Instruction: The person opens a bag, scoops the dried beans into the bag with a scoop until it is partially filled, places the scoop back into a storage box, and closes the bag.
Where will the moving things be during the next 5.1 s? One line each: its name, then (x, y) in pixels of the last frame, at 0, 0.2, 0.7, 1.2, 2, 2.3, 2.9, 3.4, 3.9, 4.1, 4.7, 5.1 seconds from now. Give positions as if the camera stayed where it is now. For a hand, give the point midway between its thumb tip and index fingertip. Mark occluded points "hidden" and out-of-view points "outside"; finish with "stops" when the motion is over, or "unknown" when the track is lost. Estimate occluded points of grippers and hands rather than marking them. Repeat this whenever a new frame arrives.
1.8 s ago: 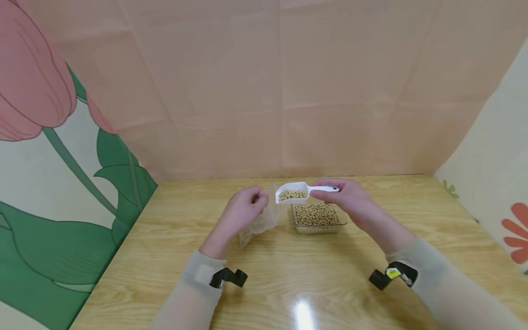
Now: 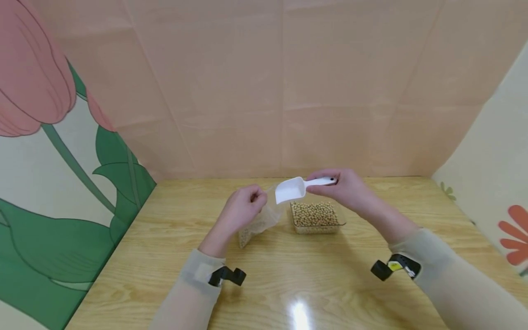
white plastic scoop: hidden (305, 186) (324, 188) (336, 195) (336, 203) (332, 206) (322, 211) (319, 211) (319, 209) (319, 208) (322, 203) (323, 194)

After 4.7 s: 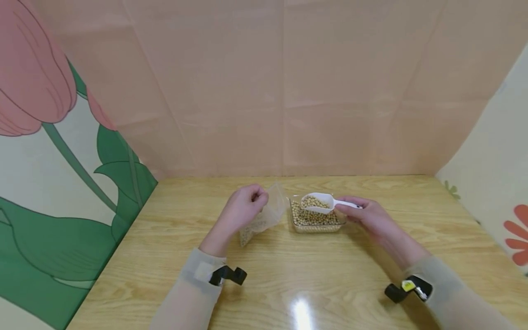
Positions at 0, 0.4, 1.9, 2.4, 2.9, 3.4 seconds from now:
white plastic scoop: (323, 203) (324, 193) (296, 194) (295, 194) (294, 195) (298, 191)
right hand: (346, 204) (348, 196) (318, 193) (316, 193) (314, 193) (319, 189)

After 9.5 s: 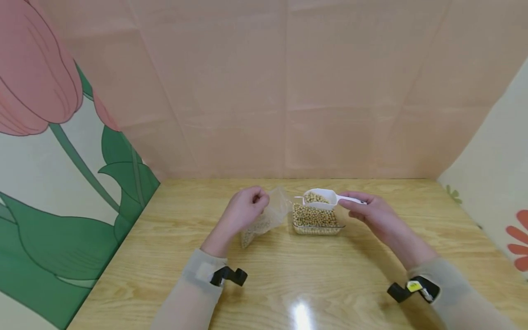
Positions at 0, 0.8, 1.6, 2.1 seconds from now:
white plastic scoop: (325, 199) (304, 195) (296, 194) (295, 194)
right hand: (349, 200) (328, 195) (316, 192) (315, 191)

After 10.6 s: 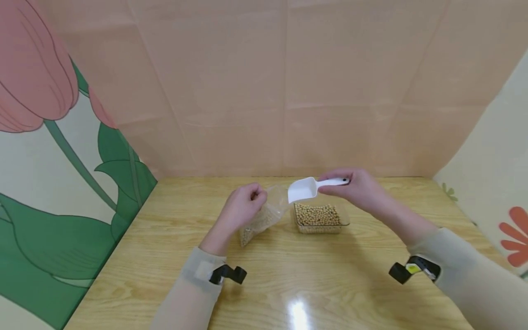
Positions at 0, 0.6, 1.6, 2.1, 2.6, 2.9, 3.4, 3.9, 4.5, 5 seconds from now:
white plastic scoop: (308, 188) (332, 196) (333, 209) (326, 211) (320, 210) (320, 209) (317, 209) (316, 209) (321, 206) (326, 200)
right hand: (329, 186) (352, 194) (348, 205) (342, 209) (337, 209) (336, 209) (333, 209) (333, 208) (342, 206) (348, 203)

